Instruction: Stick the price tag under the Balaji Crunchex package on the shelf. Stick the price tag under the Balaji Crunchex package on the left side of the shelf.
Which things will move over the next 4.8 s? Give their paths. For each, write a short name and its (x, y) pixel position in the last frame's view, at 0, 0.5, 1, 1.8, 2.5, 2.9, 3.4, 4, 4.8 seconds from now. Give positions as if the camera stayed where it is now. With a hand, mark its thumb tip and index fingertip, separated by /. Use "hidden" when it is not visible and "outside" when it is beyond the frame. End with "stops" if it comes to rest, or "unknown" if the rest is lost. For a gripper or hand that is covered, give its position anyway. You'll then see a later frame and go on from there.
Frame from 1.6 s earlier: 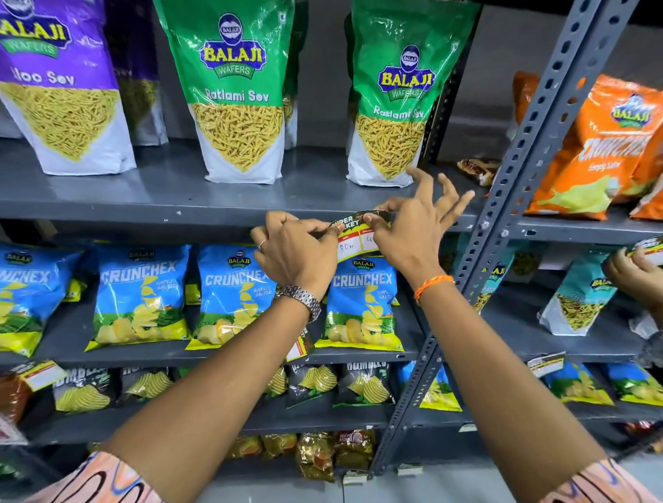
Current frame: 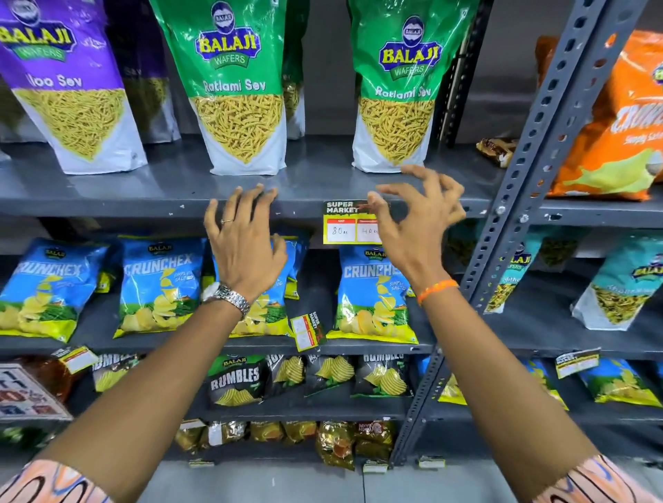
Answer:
yellow supermarket price tag: (307, 331) (307, 331) (307, 331) (331, 324) (329, 368) (327, 359) (328, 358) (324, 360) (340, 361)
left hand: (274, 238)/(271, 193) (299, 317)/(300, 292) (327, 291)/(330, 291) (318, 304)/(314, 302) (313, 351)/(307, 350) (309, 350)/(305, 346) (304, 346)/(302, 334) (264, 389)/(270, 347) (55, 390)/(44, 393)
right hand: (370, 193)/(378, 193) (332, 333)/(351, 340) (314, 341)/(326, 346) (346, 304)/(356, 312) (339, 355)/(349, 357) (345, 351)/(351, 357) (348, 354)/(356, 354) (331, 350)/(343, 348) (130, 342)/(143, 335)

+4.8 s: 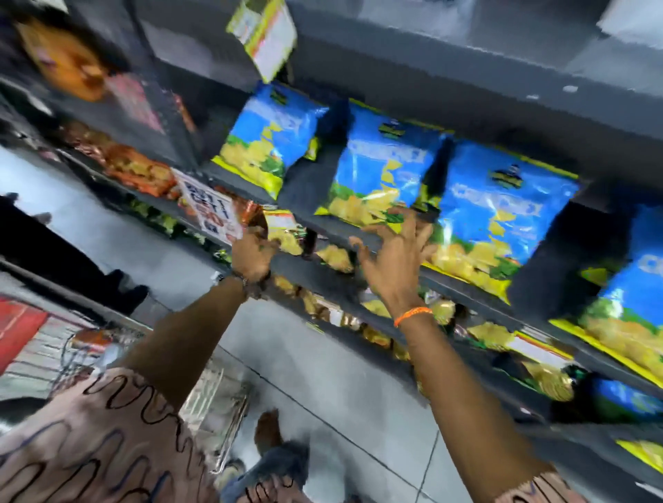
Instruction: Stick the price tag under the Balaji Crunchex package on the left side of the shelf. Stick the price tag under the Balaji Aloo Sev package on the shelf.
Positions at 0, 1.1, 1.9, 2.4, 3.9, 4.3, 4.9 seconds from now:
yellow supermarket price tag: (279, 219) (266, 216) (264, 216) (259, 217) (251, 204) stops
left hand: (270, 246)/(258, 242) (261, 205)/(254, 209) (257, 208)/(242, 209) (255, 203)/(249, 203) (207, 144)/(211, 120) (221, 15)/(237, 27) (232, 11)/(230, 19)
right hand: (355, 238)/(365, 235) (280, 212)/(282, 211) (285, 212)/(280, 208) (277, 218)/(282, 219) (226, 125)/(254, 133) outside (261, 7)/(263, 0)

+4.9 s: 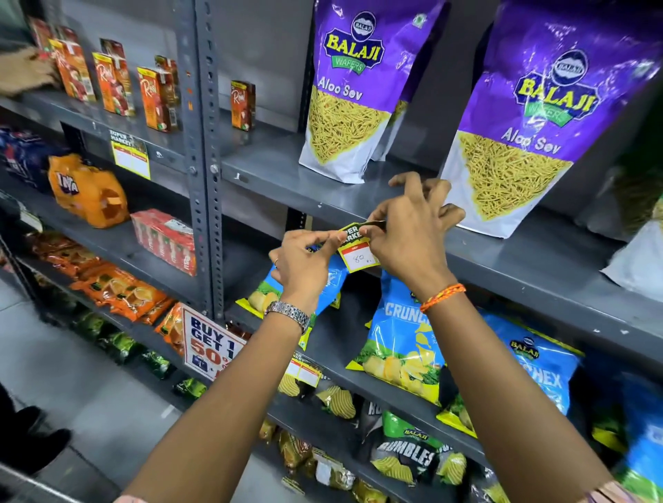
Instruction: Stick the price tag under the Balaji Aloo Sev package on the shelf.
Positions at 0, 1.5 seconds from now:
left hand: (343, 227)/(342, 233) (315, 206)/(321, 196)
right hand: (371, 229)/(372, 225) (381, 222)/(409, 224)

